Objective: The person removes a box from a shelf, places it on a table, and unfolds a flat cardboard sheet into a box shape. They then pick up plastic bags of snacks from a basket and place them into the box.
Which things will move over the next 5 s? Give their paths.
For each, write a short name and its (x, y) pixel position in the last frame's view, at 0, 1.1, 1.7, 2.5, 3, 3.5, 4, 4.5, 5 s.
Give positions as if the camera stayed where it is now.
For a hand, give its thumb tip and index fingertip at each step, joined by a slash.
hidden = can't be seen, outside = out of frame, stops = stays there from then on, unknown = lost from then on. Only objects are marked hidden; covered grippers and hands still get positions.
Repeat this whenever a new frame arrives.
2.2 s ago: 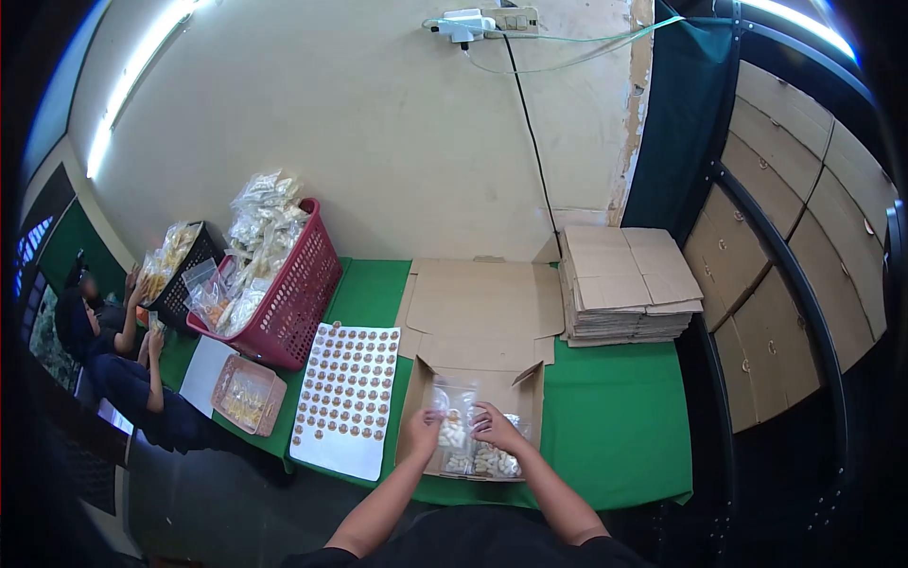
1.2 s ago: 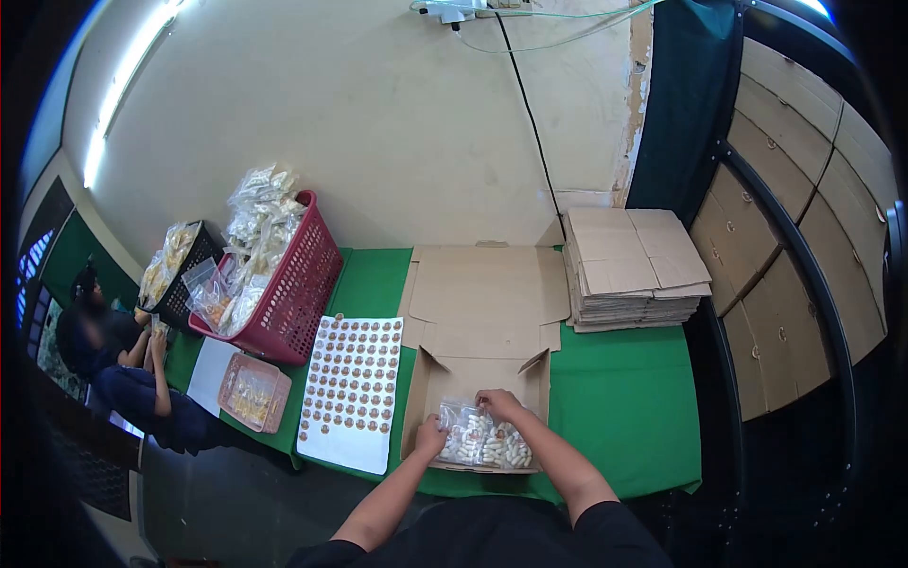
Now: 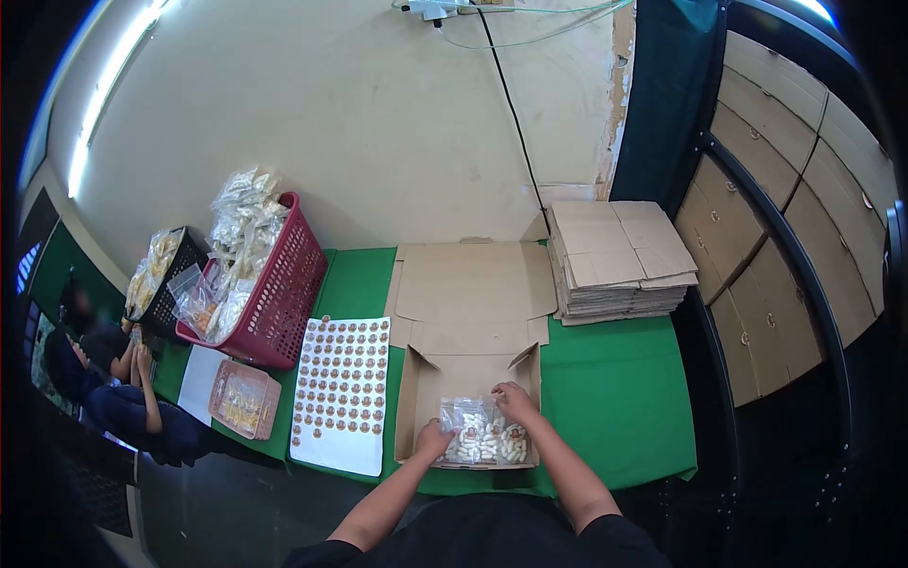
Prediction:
clear bag of white snacks: (465, 433) (494, 432) (494, 432) (494, 432) (494, 432) (494, 432) (494, 432) hidden hidden
clear bag of white snacks: hidden hidden hidden (231, 266) (211, 249) (267, 292) (390, 402) (448, 430) (468, 430)
left hand: (456, 432)/(437, 422) (346, 396)/(354, 380) (199, 297)/(203, 285) (232, 280)/(233, 265) (207, 266)/(210, 248) (261, 299)/(269, 287) (383, 400)/(390, 391) (451, 400)/(452, 399) (458, 400)/(458, 401)
right hand: (495, 402)/(495, 393) (415, 401)/(419, 396) (246, 290)/(250, 285) (228, 262)/(229, 254) (212, 257)/(222, 247) (263, 298)/(273, 288) (391, 401)/(401, 392) (455, 411)/(462, 403) (476, 401)/(476, 402)

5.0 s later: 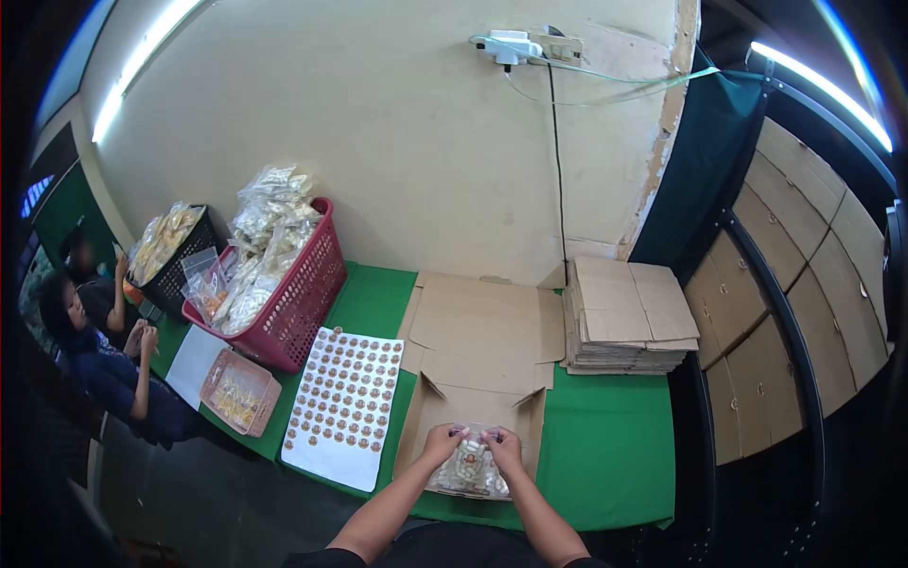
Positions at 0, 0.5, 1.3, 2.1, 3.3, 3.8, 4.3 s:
clear bag of white snacks: (471, 460) (468, 453) (460, 462) (461, 445) (449, 461) (445, 462) (434, 455)
left hand: (465, 431)/(464, 431) (455, 432)/(459, 435) (457, 431)/(458, 431) (456, 426)/(449, 413) (418, 443)/(422, 417) (435, 457)/(427, 430) (448, 469)/(441, 447)
right hand: (483, 434)/(483, 435) (484, 434)/(487, 431) (476, 432)/(474, 429) (471, 445)/(481, 423) (450, 432)/(449, 426) stops

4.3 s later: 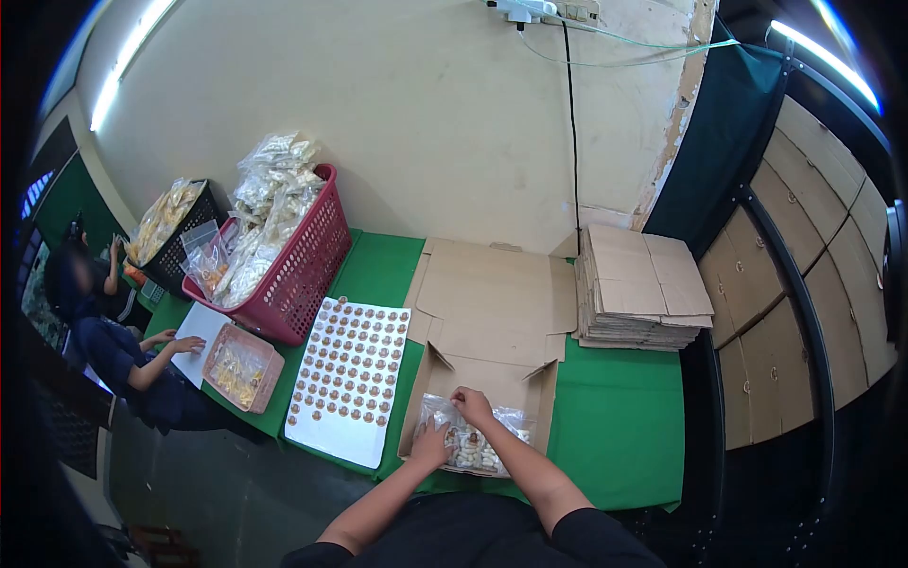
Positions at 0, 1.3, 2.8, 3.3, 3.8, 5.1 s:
left hand: (456, 445)/(448, 422) (462, 453)/(458, 427) (436, 470)/(433, 452) (399, 453)/(410, 441) (325, 355)/(337, 346) (252, 226)/(249, 199)
right hand: (456, 401)/(455, 397) (518, 427)/(511, 405) (438, 421)/(445, 393) (477, 416)/(482, 399) (438, 344)/(439, 341) (248, 207)/(264, 195)

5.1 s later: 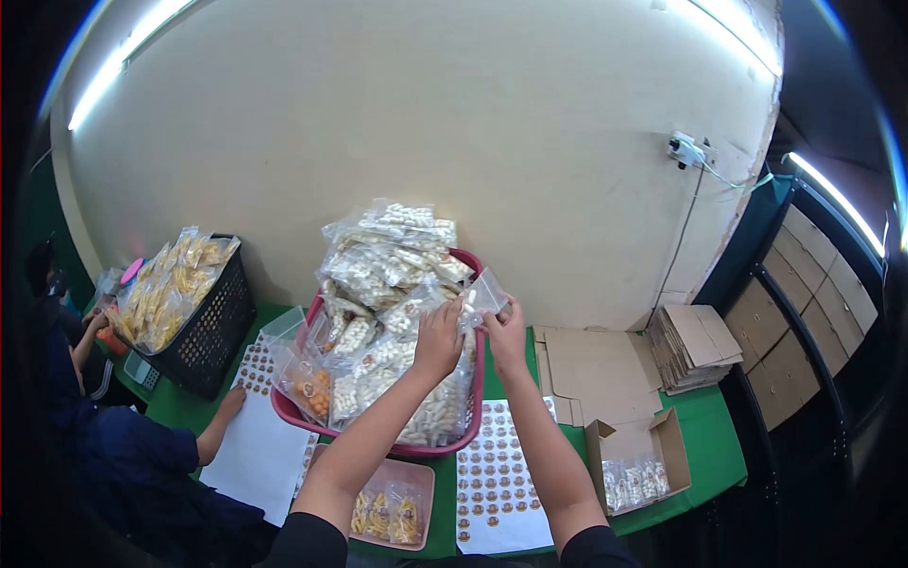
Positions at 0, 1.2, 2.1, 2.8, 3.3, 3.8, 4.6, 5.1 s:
clear bag of white snacks: (478, 302) (626, 485) (636, 469) (633, 457) (647, 444) (642, 448) (656, 436) (643, 451)
left hand: (461, 334)/(460, 298) (647, 472)/(637, 472) (650, 443)/(648, 446) (651, 430)/(650, 434) (665, 418)/(664, 420) (663, 422)/(659, 424) (679, 419)/(672, 418) (658, 441)/(655, 444)
right hand: (483, 312)/(495, 296) (654, 481)/(651, 470) (665, 439)/(662, 443) (661, 428)/(657, 431) (674, 419)/(671, 417) (670, 419)/(665, 423) (681, 434)/(677, 424) (674, 444)/(667, 439)

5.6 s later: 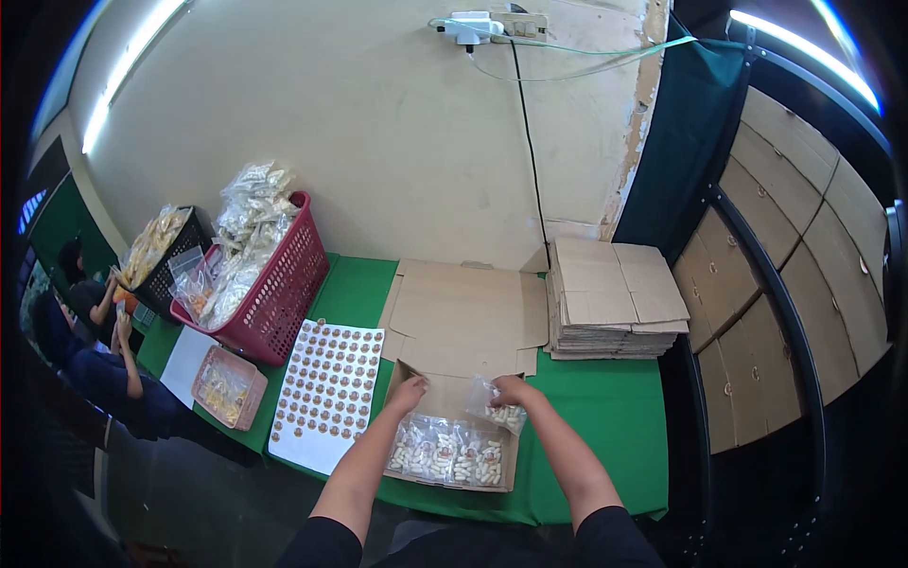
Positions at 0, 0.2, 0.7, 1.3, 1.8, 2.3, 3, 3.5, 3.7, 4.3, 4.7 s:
clear bag of white snacks: (497, 406) (494, 395) (479, 410) stops
clear bag of white snacks: hidden hidden hidden hidden hidden hidden hidden (232, 236) (250, 238) (233, 236) (258, 270)
left hand: (426, 387)/(423, 379) (430, 374)/(425, 367) (431, 372)/(428, 369) (430, 383)/(425, 383) (428, 401)/(425, 400) (401, 415)/(407, 409) (275, 334)/(283, 327) (219, 238)/(223, 235) (238, 236)/(242, 234) (228, 230)/(235, 229) (251, 277)/(261, 269)
right hand: (489, 406)/(493, 396) (484, 393)/(486, 379) (479, 404)/(476, 387) (487, 403)/(486, 385) (495, 406)/(498, 394) (496, 424)/(499, 419) (331, 344)/(335, 339) (229, 249)/(237, 245) (248, 252)/(261, 249) (235, 236)/(242, 231) (248, 281)/(264, 268)

